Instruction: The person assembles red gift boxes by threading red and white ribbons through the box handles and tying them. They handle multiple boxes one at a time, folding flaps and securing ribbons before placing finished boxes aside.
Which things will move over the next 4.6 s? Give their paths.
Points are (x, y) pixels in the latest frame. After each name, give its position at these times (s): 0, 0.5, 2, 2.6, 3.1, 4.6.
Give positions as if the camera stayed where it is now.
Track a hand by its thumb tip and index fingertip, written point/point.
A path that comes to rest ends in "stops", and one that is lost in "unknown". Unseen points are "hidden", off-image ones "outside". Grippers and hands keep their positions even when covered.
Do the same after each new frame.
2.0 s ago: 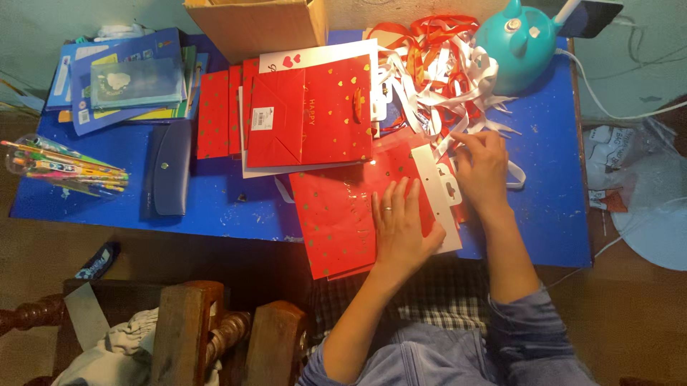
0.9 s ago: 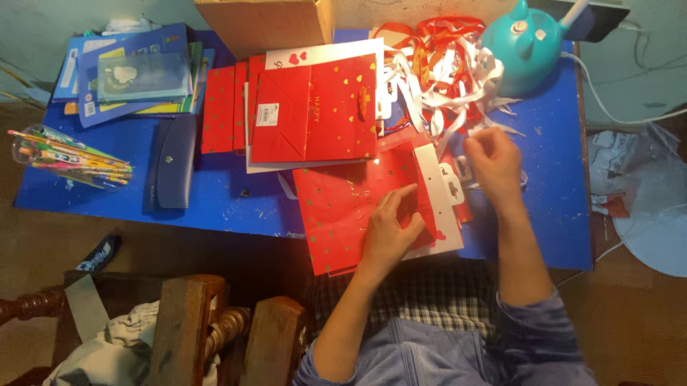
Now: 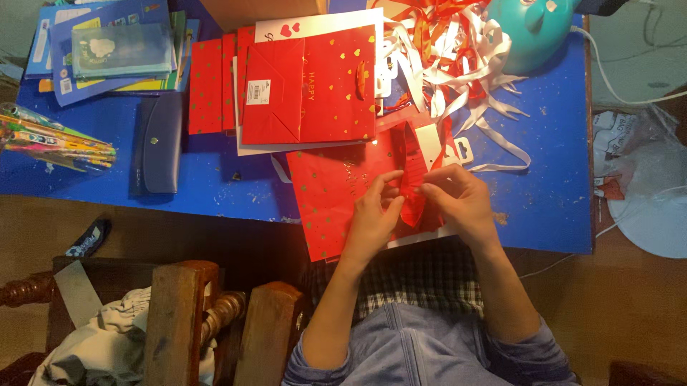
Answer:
red gift bag with gold hearts: (354, 195) (348, 189) (374, 151) (371, 189) (367, 205) (364, 199)
red ribbon: (438, 155) (422, 154) (439, 117) (431, 162) (427, 178) (435, 183)
left hand: (401, 197)/(398, 172) (390, 189)/(388, 166) (416, 152)/(417, 140) (388, 179)/(391, 179) (372, 193)/(377, 182) (392, 213)/(398, 206)
right hand: (426, 188)/(427, 180) (411, 188)/(412, 183) (426, 153)/(425, 149) (418, 188)/(414, 175) (404, 208)/(404, 191) (409, 214)/(409, 209)

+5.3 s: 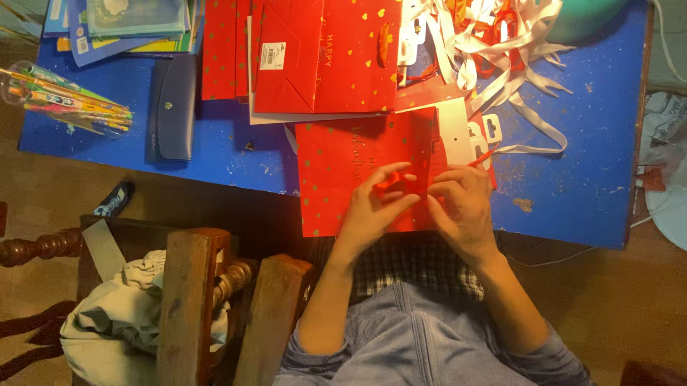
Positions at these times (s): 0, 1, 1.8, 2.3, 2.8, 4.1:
red ribbon: (411, 179) (359, 154) (426, 162) (424, 151) (423, 145) (433, 152)
left hand: (412, 197)/(406, 170) (317, 123)/(316, 113) (415, 138)/(409, 132) (420, 143)/(422, 131) (425, 144)/(428, 130) (430, 143)/(430, 124)
right hand: (429, 200)/(432, 192) (428, 190)/(431, 182) (445, 169)/(458, 134) (438, 143)/(442, 120) (446, 149)/(440, 130) (444, 136)/(446, 122)

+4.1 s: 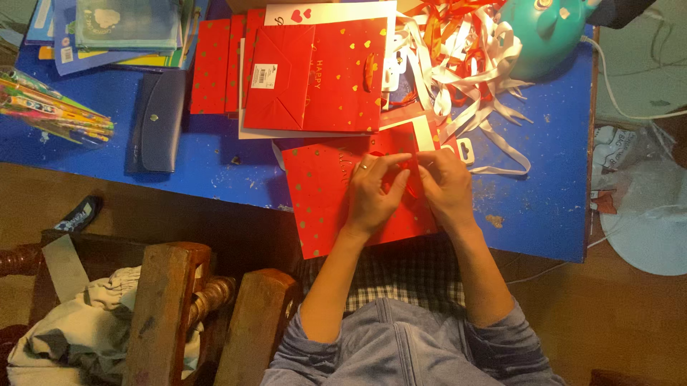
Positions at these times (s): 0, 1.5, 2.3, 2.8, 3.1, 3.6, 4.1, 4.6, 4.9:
red gift bag with gold hearts: (356, 193) (360, 192) (361, 193) (363, 193) (363, 192) (363, 193) (369, 199) (369, 195) (370, 202)
red ribbon: (409, 180) (391, 181) (393, 182) (403, 182) (407, 183) (434, 163) (424, 173) (393, 169) hidden
left hand: (407, 172)/(406, 156) (370, 168)/(382, 154) (395, 177)/(390, 158) (391, 182)/(401, 169) (399, 188)/(409, 172) (423, 185)/(409, 158) (417, 193)/(406, 161) (384, 194)/(364, 157) (394, 209)/(385, 174)
right hand: (418, 166)/(420, 154) (433, 161)/(432, 159) (429, 163)/(429, 156) (436, 160)/(434, 160) (425, 171)/(423, 163) (456, 154)/(452, 155) (461, 170)/(450, 147) (453, 211)/(432, 178) (457, 195)/(460, 162)

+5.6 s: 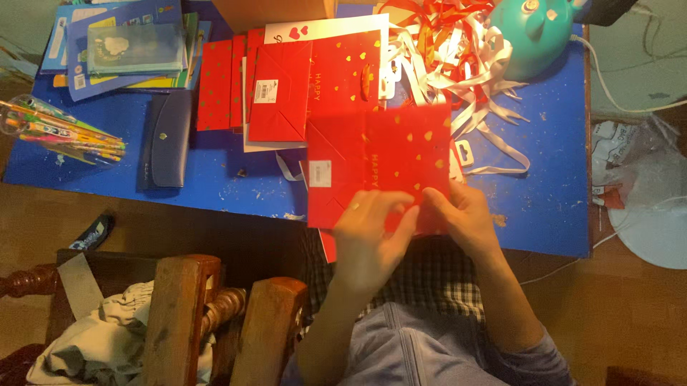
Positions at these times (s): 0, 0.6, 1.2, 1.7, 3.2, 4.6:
red gift bag with gold hearts: (378, 169) (370, 178) (368, 176) (368, 177) (377, 180) (381, 187)
red ribbon: hidden hidden (453, 117) (434, 159) (439, 195) (484, 188)
left hand: (414, 212)/(404, 202) (434, 200)/(407, 178) (438, 198)/(411, 175) (418, 190)/(420, 192) (394, 185)/(371, 165) (420, 212)/(415, 199)
right hand: (432, 193)/(422, 188) (457, 129)/(456, 125) (450, 140)/(452, 135) (429, 207)/(428, 200) (464, 202)/(467, 187) (437, 208)/(438, 201)

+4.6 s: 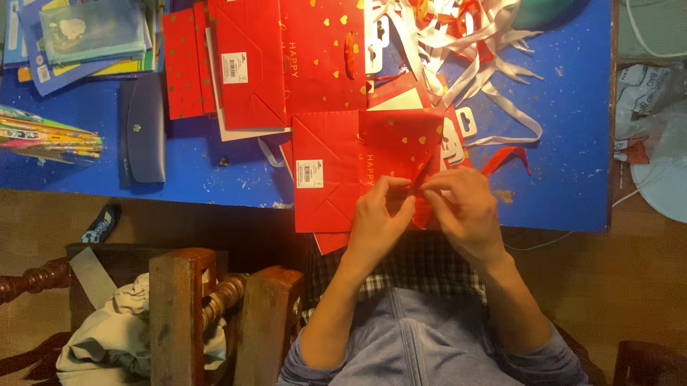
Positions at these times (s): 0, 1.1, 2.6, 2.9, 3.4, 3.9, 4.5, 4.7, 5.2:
red gift bag with gold hearts: (365, 172) (368, 175) (367, 174) (366, 173) (371, 175) (370, 175) (365, 185) (358, 199) (361, 205)
red ribbon: (485, 168) (496, 175) (374, 195) (374, 205) (366, 199) (387, 222) (406, 221) (403, 232) (396, 243)
left hand: (411, 198)/(405, 182) (419, 200)/(415, 180) (399, 184)/(400, 179) (418, 200)/(420, 190) (297, 201)/(302, 199) (356, 163)/(366, 151) (417, 174)/(413, 171) (410, 184)/(404, 183) (414, 193)/(407, 199)
right hand: (430, 194)/(430, 187) (434, 200)/(430, 191) (435, 201)/(434, 194) (439, 192)/(432, 184) (437, 188)/(436, 179) (436, 193)/(435, 175) (430, 201)/(437, 165) (431, 209)/(431, 178) (435, 189)/(433, 180)

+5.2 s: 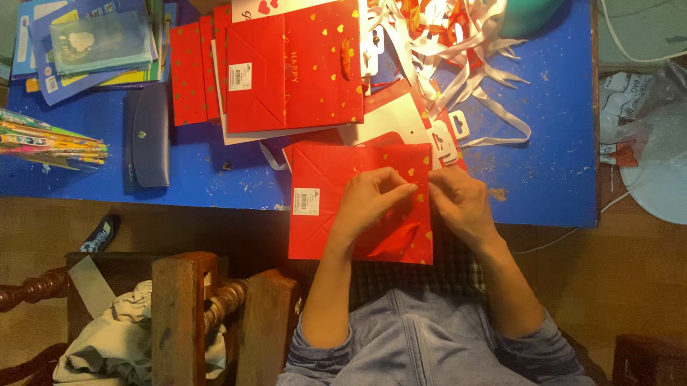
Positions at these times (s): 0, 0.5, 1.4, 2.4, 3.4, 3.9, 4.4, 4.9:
red ribbon: (395, 236) (395, 230) (409, 182) (409, 194) (410, 195) (439, 174) (464, 175) (396, 201)
left hand: (411, 188)/(404, 194) (404, 189)/(406, 174) (367, 167)/(375, 159) (388, 188)/(402, 170) (411, 216)/(406, 179) (424, 222)/(409, 173) (413, 212)/(400, 174) (387, 222)/(376, 197)
right hand: (430, 185)/(428, 176) (435, 185)/(435, 172) (464, 165)/(466, 161) (436, 177)/(439, 159) (442, 172)/(438, 163) (473, 159)/(466, 159) (522, 163)/(516, 158) (398, 221)/(383, 226)

